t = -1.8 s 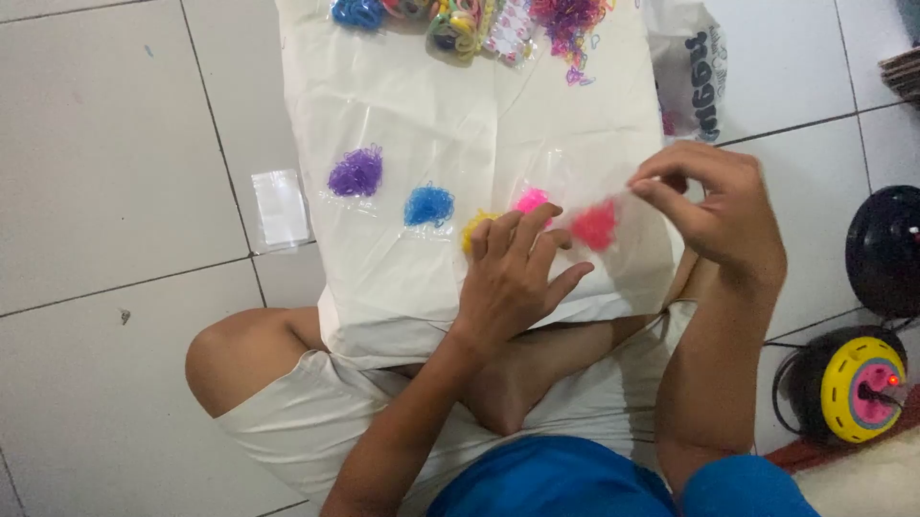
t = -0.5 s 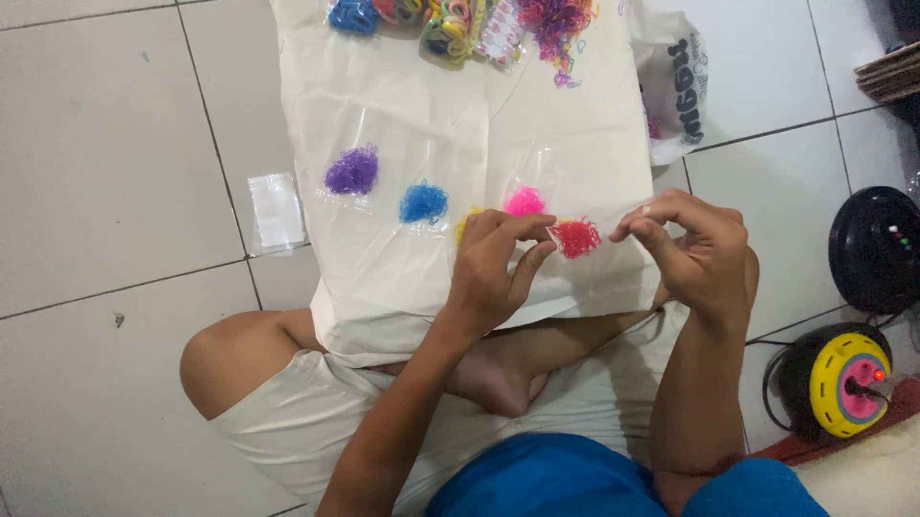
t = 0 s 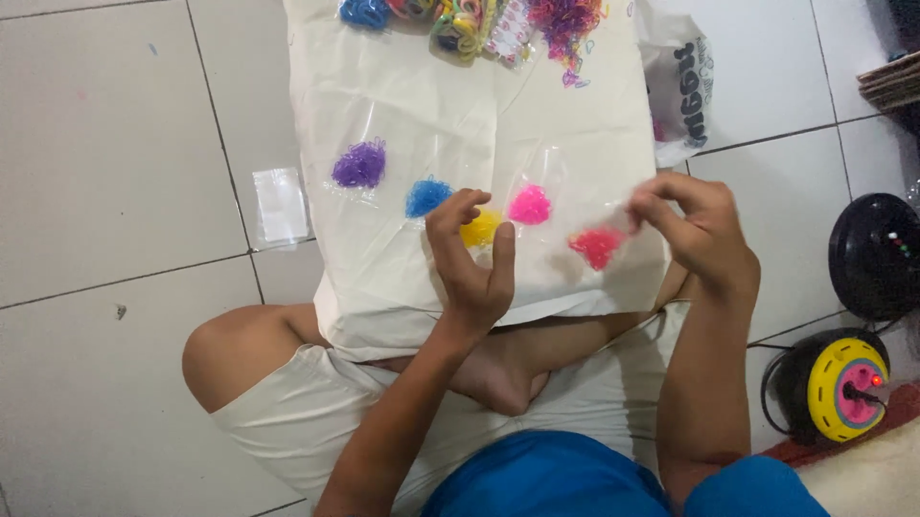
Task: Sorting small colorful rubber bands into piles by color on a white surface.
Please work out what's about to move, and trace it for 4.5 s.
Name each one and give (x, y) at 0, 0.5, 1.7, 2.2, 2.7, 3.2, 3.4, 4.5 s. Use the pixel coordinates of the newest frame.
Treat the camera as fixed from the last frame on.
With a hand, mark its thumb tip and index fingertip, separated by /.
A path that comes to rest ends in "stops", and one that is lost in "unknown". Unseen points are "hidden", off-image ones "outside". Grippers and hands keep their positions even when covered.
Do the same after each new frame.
clear bag of red rubber bands: (597, 244) (567, 230) stops
left hand: (507, 224)/(481, 195) (511, 218)/(486, 188) (523, 224)/(520, 207) (541, 223)/(533, 193) (552, 182)/(561, 159) (569, 217)/(564, 172) (572, 223)/(551, 173) (562, 226)/(547, 187)
right hand: (629, 197)/(629, 218) (591, 148)/(599, 139) (562, 134)/(567, 132) (596, 80)/(594, 73) (591, 72)/(587, 50) (602, 49)/(597, 24) (589, 50)/(589, 36) (585, 70)/(581, 68)

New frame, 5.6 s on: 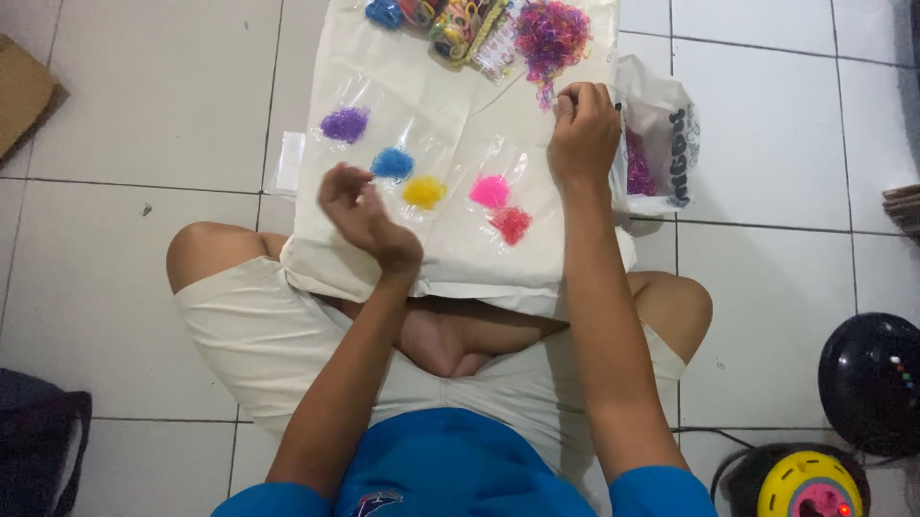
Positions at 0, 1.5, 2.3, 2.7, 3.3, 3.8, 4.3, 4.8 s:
clear bag of small blue rubber bands: (392, 162) (372, 143) (430, 173) (432, 181) (456, 49) (500, 85) (500, 88) (501, 95)
left hand: (371, 196)/(345, 166) (368, 154)/(349, 147) (425, 185)/(410, 171) (438, 191)/(424, 155) (460, 55)/(443, 26) (496, 98)/(497, 69) (495, 99)/(499, 72) (494, 104)/(498, 78)
right hand: (564, 103)/(563, 100) (560, 108)/(559, 109) (461, 145)/(447, 154) (458, 134)/(451, 125) (559, 112)/(561, 106) (558, 51)/(561, 57) (541, 63)/(544, 70) (536, 77)/(538, 82)

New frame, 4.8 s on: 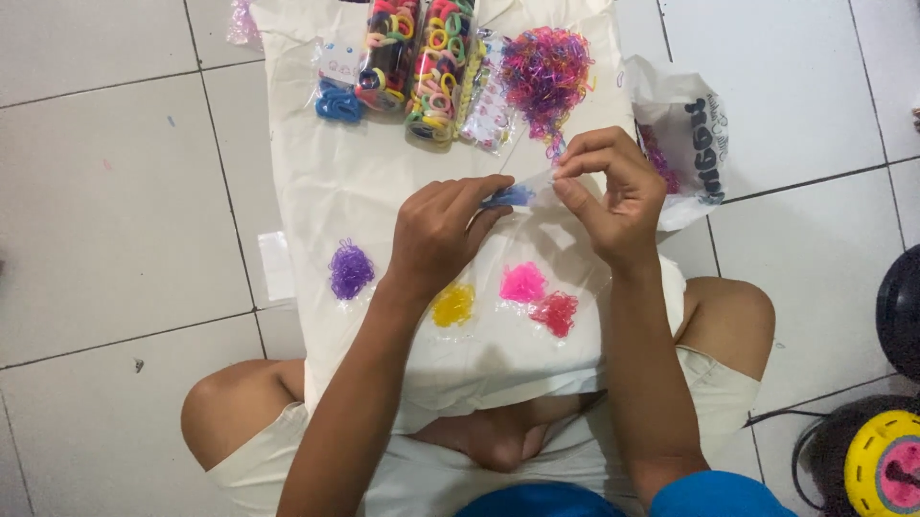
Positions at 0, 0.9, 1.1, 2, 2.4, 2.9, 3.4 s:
clear bag of small blue rubber bands: (512, 194) (383, 202) (391, 204) (386, 215) stops
clear bag of yellow rubber bands: (454, 304) (454, 304) (454, 304) (454, 304) (454, 304) (460, 312) (493, 285)
left hand: (505, 203)/(506, 178) (389, 203)/(373, 193) (408, 186)/(381, 190) (453, 225)/(468, 215) (446, 270)/(453, 251) (456, 258)/(454, 250) (485, 238)/(491, 246)
right hand: (553, 175)/(554, 173) (570, 165)/(567, 162) (572, 162)/(569, 159) (554, 166)/(552, 161) (551, 166)/(547, 162) (539, 173)/(533, 172) (514, 202)/(511, 199)

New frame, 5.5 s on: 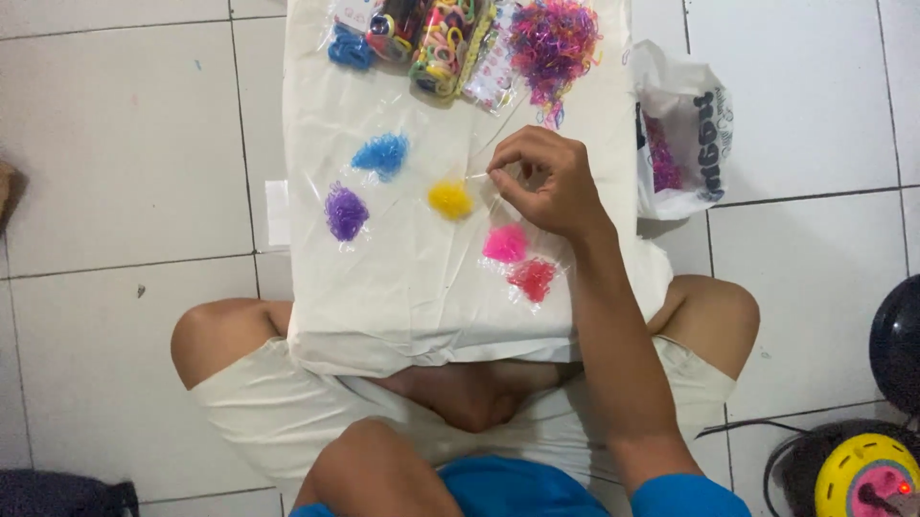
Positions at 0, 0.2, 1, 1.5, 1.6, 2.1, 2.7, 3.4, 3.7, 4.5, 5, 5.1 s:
clear bag of yellow rubber bands: (451, 200) (457, 195) (474, 217) (447, 240) stops
right hand: (494, 167)/(491, 169) (502, 165)/(502, 166) (516, 194)/(510, 191) (592, 141)/(580, 110) (579, 142)/(580, 111) (558, 140)/(566, 136) (561, 142)/(563, 124) (584, 121)/(586, 111) (561, 123)/(565, 121) (568, 141)/(561, 122) (550, 144)/(548, 139) (551, 144)/(551, 140)

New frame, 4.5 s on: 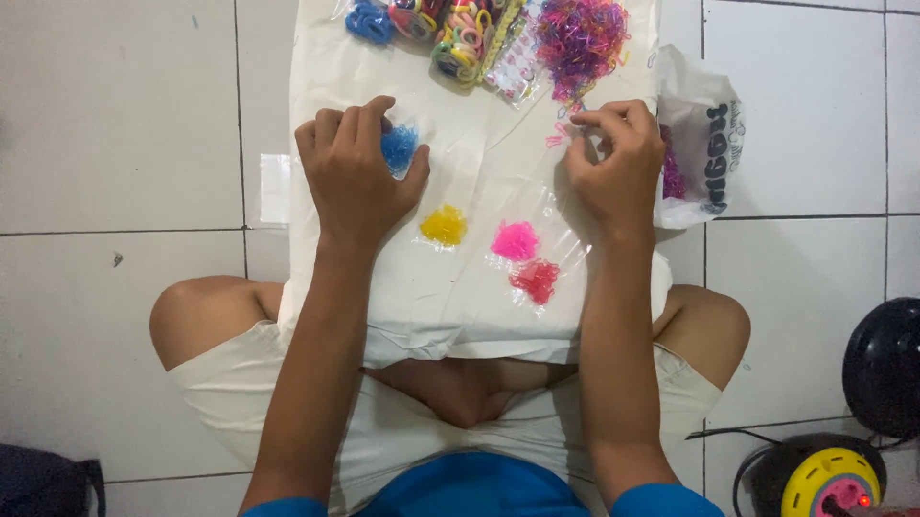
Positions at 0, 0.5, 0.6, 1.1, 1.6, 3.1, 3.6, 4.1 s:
clear bag of pink rubber bands: (516, 240) (516, 240) (516, 240) (509, 247) (493, 230) (504, 251) stops
left hand: (422, 145)/(391, 102) (434, 138)/(402, 95) (446, 142)/(433, 112) (513, 191)/(518, 179) (516, 166)/(512, 171) (495, 168)/(499, 186) (464, 155)/(491, 148) (437, 152)/(455, 134)
right hand: (576, 142)/(571, 122) (557, 144)/(556, 138) (558, 144)/(560, 140) (547, 142)/(552, 145) (519, 175)/(537, 181) (603, 139)/(595, 123) (591, 136)/(588, 135) (585, 140)/(584, 140)

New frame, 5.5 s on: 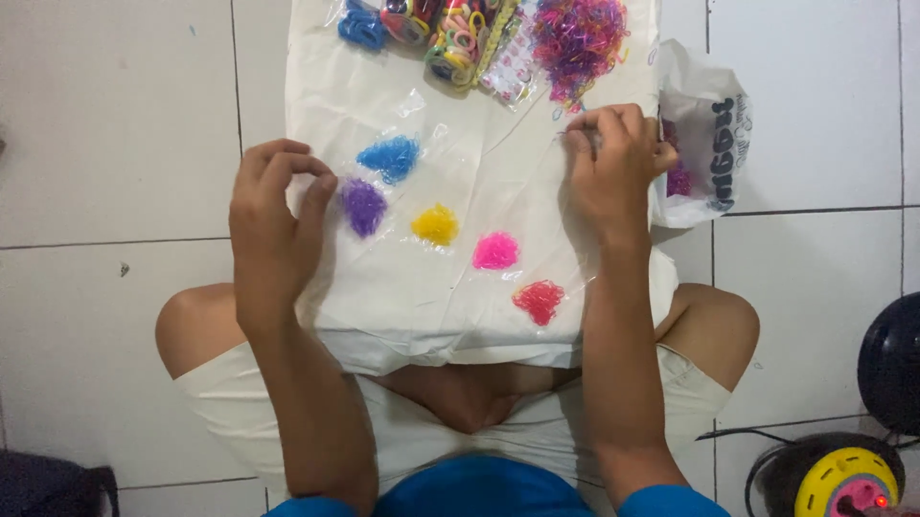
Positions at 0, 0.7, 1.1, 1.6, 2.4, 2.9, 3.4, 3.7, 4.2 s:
clear bag of red rubber bands: (539, 300) (539, 300) (539, 300) (539, 300) (539, 300) (542, 311) (566, 255) stops
clear bag of purple rubber bands: (361, 205) (533, 259) (557, 252) (559, 282) (349, 246) (341, 243) stops
left hand: (326, 170)/(328, 177) (554, 214)/(563, 216) (563, 225)/(576, 227) (577, 242)/(584, 237) (334, 233)/(302, 202) (554, 364)/(560, 316) (585, 307)/(571, 243) (484, 237)/(452, 169) (538, 246)/(508, 178)
right hand: (571, 126)/(568, 131) (564, 213)/(567, 209) (584, 231)/(586, 229) (599, 258)/(593, 251) (579, 273)/(578, 254) (573, 297)/(579, 267) (601, 242)/(603, 225) (576, 275)/(584, 227) (602, 194)/(603, 165)

